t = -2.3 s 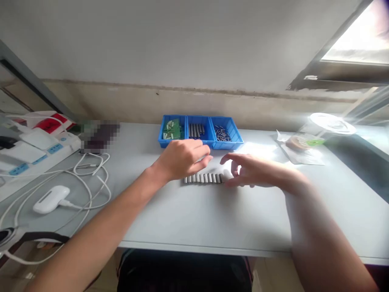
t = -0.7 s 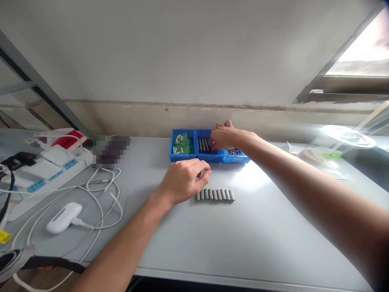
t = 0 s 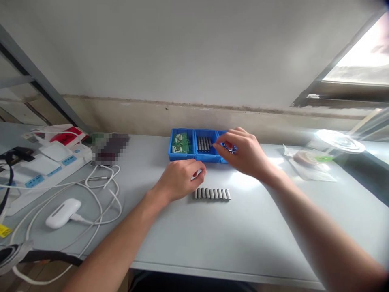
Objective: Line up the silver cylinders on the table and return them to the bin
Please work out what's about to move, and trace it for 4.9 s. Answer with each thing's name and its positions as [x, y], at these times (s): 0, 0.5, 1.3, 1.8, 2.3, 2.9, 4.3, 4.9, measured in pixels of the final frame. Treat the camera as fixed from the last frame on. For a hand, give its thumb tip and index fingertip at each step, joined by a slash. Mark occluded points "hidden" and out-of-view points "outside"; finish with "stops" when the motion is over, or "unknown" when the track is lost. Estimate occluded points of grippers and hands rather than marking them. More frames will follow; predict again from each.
silver cylinder: [228, 194] [228, 194] [228, 194] [228, 194] [228, 194] [228, 194] [228, 194] [226, 183]
left hand: [202, 170]/[202, 174] [199, 170]/[200, 171] [202, 173]/[201, 175] [204, 178]/[205, 178] [207, 183]/[206, 180] [216, 215]/[216, 188] [217, 209]/[215, 188] [219, 200]/[220, 183]
right hand: [217, 143]/[218, 148] [221, 164]/[220, 167] [214, 188]/[214, 182] [215, 193]/[217, 188] [215, 201]/[220, 191] [227, 212]/[221, 187] [232, 203]/[234, 196] [228, 193]/[231, 184]

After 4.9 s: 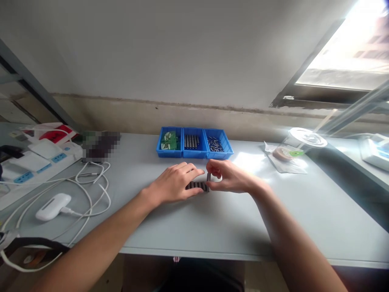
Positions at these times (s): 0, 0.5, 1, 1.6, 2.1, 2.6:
silver cylinder: [208, 176] [204, 177] [198, 177] hidden hidden hidden
left hand: [201, 190]/[203, 176] [200, 178]/[200, 178] [199, 178]/[195, 181] [195, 174]/[192, 175] [197, 176]/[194, 177] [197, 178]/[194, 180]
right hand: [209, 184]/[213, 176] [199, 183]/[199, 178] [197, 185]/[196, 180] [206, 141]/[202, 138] [206, 144]/[203, 145] [201, 146]/[204, 145]

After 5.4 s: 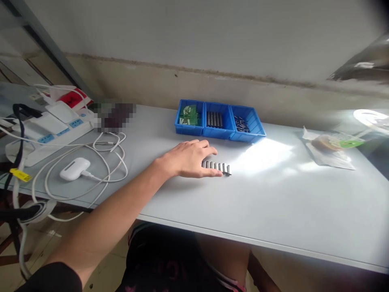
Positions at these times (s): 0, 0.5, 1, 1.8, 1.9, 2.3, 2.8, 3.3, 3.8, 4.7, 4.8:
silver cylinder: [229, 170] [229, 170] [229, 170] [229, 168] [229, 168] [228, 168] [231, 156] [227, 156] [223, 157] hidden hidden
left hand: [222, 174]/[216, 157] [220, 183]/[217, 159] [216, 182]/[215, 162] [228, 184]/[228, 166] [228, 182]/[228, 166] [225, 176]/[224, 167] [227, 165]/[222, 154] [230, 154]/[228, 153] [233, 157]/[223, 155] [209, 154]/[197, 154] [210, 154]/[198, 153]

